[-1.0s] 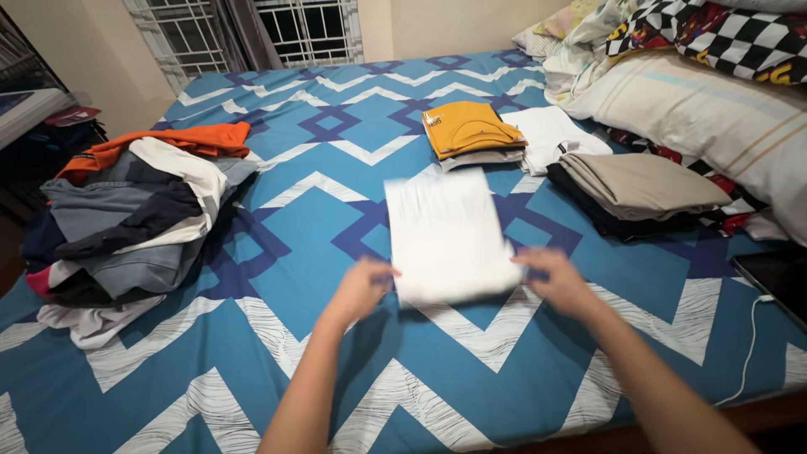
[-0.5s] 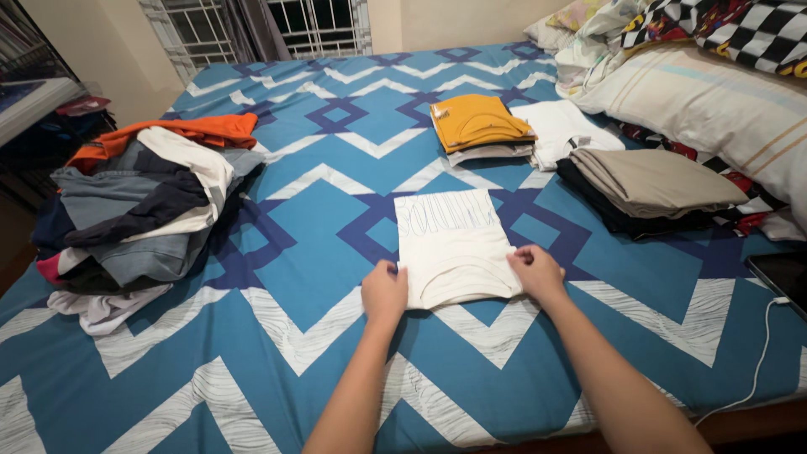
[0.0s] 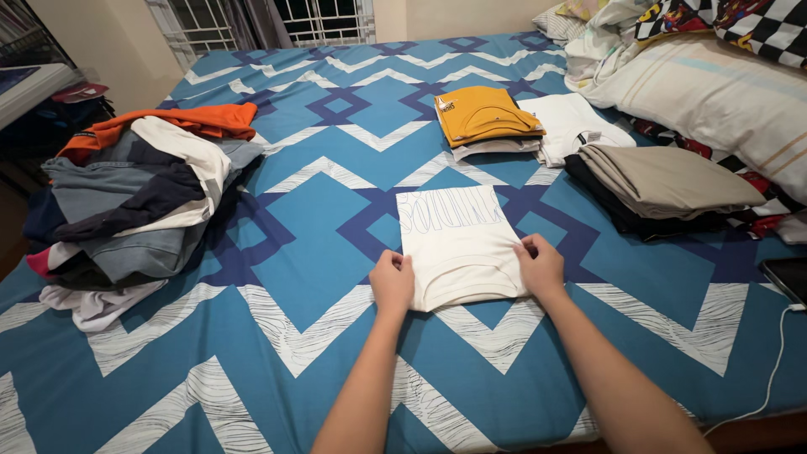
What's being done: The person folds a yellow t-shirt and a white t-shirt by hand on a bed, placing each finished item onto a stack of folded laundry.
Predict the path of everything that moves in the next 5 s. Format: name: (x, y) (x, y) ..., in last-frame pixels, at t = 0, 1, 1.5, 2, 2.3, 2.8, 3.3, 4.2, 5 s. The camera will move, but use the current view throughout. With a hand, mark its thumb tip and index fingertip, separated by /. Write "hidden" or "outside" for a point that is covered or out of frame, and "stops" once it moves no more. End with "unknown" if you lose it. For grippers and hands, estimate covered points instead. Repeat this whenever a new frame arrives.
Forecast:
folded white printed t-shirt: (459, 246) (458, 254) (457, 247) (456, 239) (456, 244) (460, 244) (463, 249) (457, 249) (560, 143)
left hand: (408, 257)/(401, 262) (445, 206)/(425, 187) (433, 247)/(416, 228) (409, 262)/(393, 264) (411, 258)/(405, 265) (404, 261)/(399, 268) (453, 217)/(435, 198) (427, 271)/(399, 258) (516, 98)/(518, 90)
right hand: (515, 246)/(521, 246) (453, 201)/(463, 184) (481, 250)/(489, 228) (512, 255)/(522, 240) (508, 250)/(516, 249) (521, 255)/(523, 249) (456, 215)/(464, 192) (498, 273)/(517, 262) (634, 101)/(631, 94)

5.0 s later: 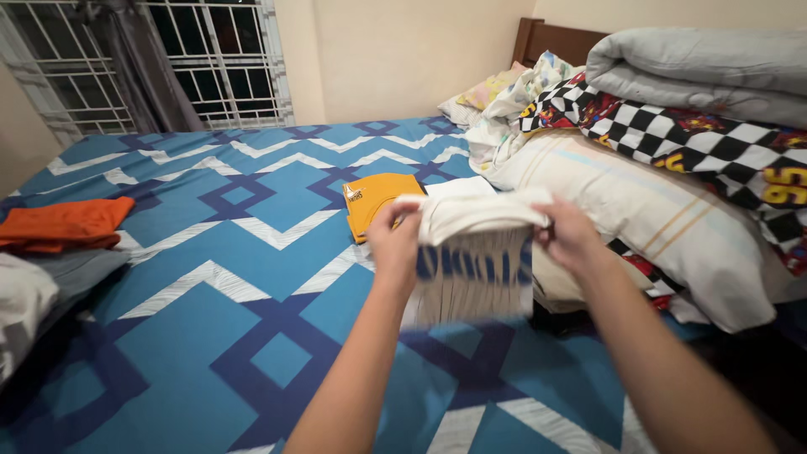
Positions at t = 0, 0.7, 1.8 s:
folded white printed t-shirt: (472, 252) (481, 201) (481, 201)
left hand: (418, 212)/(419, 204) (455, 280)/(446, 274) (241, 422)/(233, 413)
right hand: (537, 204)/(534, 196) (520, 262)/(526, 262) (304, 421)/(322, 371)

